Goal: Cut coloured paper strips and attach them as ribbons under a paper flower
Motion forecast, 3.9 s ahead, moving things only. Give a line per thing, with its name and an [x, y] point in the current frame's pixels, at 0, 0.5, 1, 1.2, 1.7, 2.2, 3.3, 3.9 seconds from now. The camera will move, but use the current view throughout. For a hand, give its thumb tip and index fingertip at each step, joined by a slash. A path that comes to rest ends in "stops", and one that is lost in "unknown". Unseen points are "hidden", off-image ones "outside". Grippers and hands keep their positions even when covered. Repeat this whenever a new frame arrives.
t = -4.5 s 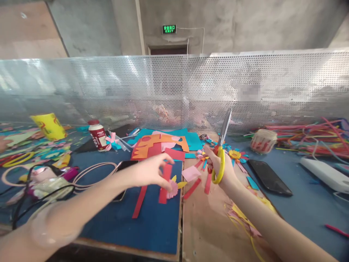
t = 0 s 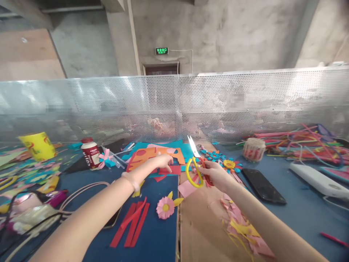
yellow and red handled scissors: [196, 160] [209, 148] [205, 147] [207, 146] [198, 168] [192, 178] stops
red paper sheet: [171, 170] [173, 154] [173, 137] [173, 129] [170, 126] [172, 124] [186, 136] [186, 138]
left hand: [173, 173]/[172, 166] [173, 152]/[172, 150] unknown
right hand: [195, 167]/[199, 167] [207, 157]/[211, 162] [206, 159]/[205, 160] [209, 157]/[206, 163] [190, 176]/[192, 175] [187, 187]/[190, 184] stops

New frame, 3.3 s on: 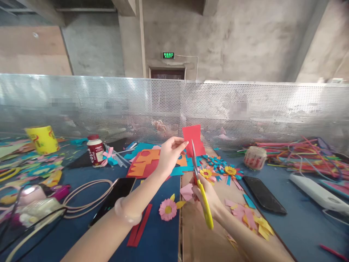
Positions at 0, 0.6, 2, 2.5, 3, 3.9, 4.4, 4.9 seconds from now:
red paper sheet: [194, 140] [195, 141] [195, 140] [194, 140] [196, 143] [202, 148] [199, 150] [198, 152]
left hand: [188, 142]/[186, 142] [189, 143]/[187, 142] [188, 142]/[189, 143] [188, 142]/[188, 144] [191, 144]/[191, 147] [196, 149]/[195, 151] [191, 144]/[188, 153] [190, 144]/[185, 153]
right hand: [194, 190]/[194, 185] [194, 190]/[195, 186] [195, 186]/[199, 191] [191, 185]/[194, 188] [193, 184]/[195, 187] [194, 177]/[196, 183] [194, 179]/[197, 186] [194, 181]/[196, 188]

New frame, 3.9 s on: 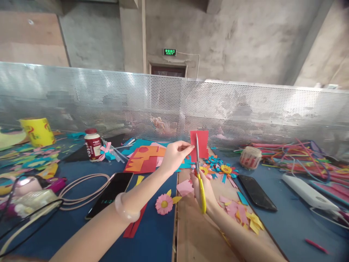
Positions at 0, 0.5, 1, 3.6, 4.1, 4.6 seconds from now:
yellow and red handled scissors: [199, 175] [197, 177] [196, 177] hidden [227, 155] [222, 153]
red paper sheet: [200, 146] [197, 148] [195, 149] [204, 184] [207, 184] [197, 187]
left hand: [194, 146]/[193, 149] [190, 141]/[186, 150] [188, 141]/[183, 150] [204, 192]/[195, 186] [207, 192]/[200, 182] [207, 187]/[204, 182]

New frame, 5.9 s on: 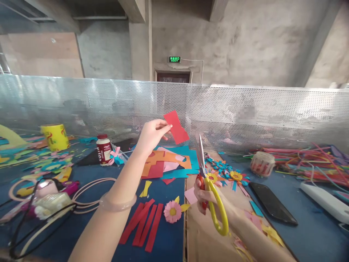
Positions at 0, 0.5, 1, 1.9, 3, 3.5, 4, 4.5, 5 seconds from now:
yellow and red handled scissors: [206, 177] [203, 187] [204, 187] [205, 186] stops
red paper sheet: [176, 127] [188, 134] [197, 142] [198, 143] [198, 142] [198, 142] [199, 141] [199, 140] [201, 145]
left hand: [172, 127]/[171, 127] [183, 132]/[183, 132] [192, 139]/[192, 139] [194, 141]/[193, 140] [193, 140]/[192, 140] [193, 140]/[191, 141] [195, 136]/[191, 147] [195, 139]/[191, 149] [196, 144]/[194, 153]
right hand: [198, 192]/[200, 188] [199, 193]/[200, 194] [200, 194]/[202, 194] [200, 193]/[202, 194] [202, 194]/[206, 196] [202, 192]/[207, 197] [201, 187]/[207, 196] [199, 187]/[202, 193] [197, 188]/[200, 190]

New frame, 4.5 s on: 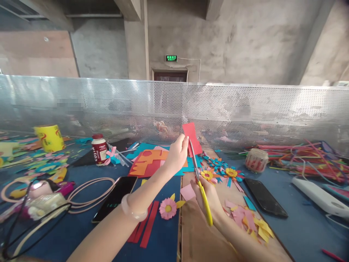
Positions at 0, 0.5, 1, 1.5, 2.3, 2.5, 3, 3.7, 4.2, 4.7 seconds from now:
yellow and red handled scissors: [198, 181] [199, 180] [200, 181] [200, 179] [198, 181] [199, 182] [199, 180] [199, 178] [195, 173] [202, 174]
red paper sheet: [193, 138] [195, 143] [194, 143] [195, 147] [195, 149] [195, 149] [197, 152] [197, 154] [188, 180] [188, 180]
red paper strip: hidden hidden hidden hidden hidden hidden hidden hidden [172, 160] [145, 209]
left hand: [188, 137]/[185, 147] [190, 142]/[188, 151] [190, 142]/[188, 152] [192, 145]/[190, 154] [189, 142]/[187, 152] [189, 142]/[187, 152] [191, 145]/[189, 154] [192, 146]/[191, 155] [176, 153]/[173, 160] [149, 202]/[144, 207]
right hand: [193, 184]/[196, 190] [191, 184]/[194, 187] [195, 182]/[199, 190] [193, 183]/[198, 187] [192, 183]/[197, 190] [194, 181]/[199, 190] [192, 181]/[196, 188] [191, 178]/[193, 186] [190, 171]/[192, 180] [204, 173]/[208, 184]

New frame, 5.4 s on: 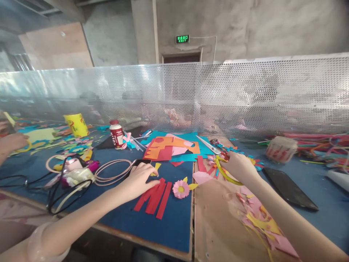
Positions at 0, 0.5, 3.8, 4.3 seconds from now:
yellow and red handled scissors: [218, 155] [194, 151] stops
left hand: [159, 181]/[158, 178] [158, 193]/[156, 182] [168, 158]/[167, 163] [167, 159]/[166, 164]
right hand: [220, 160]/[226, 163] [194, 150]/[200, 153] unknown

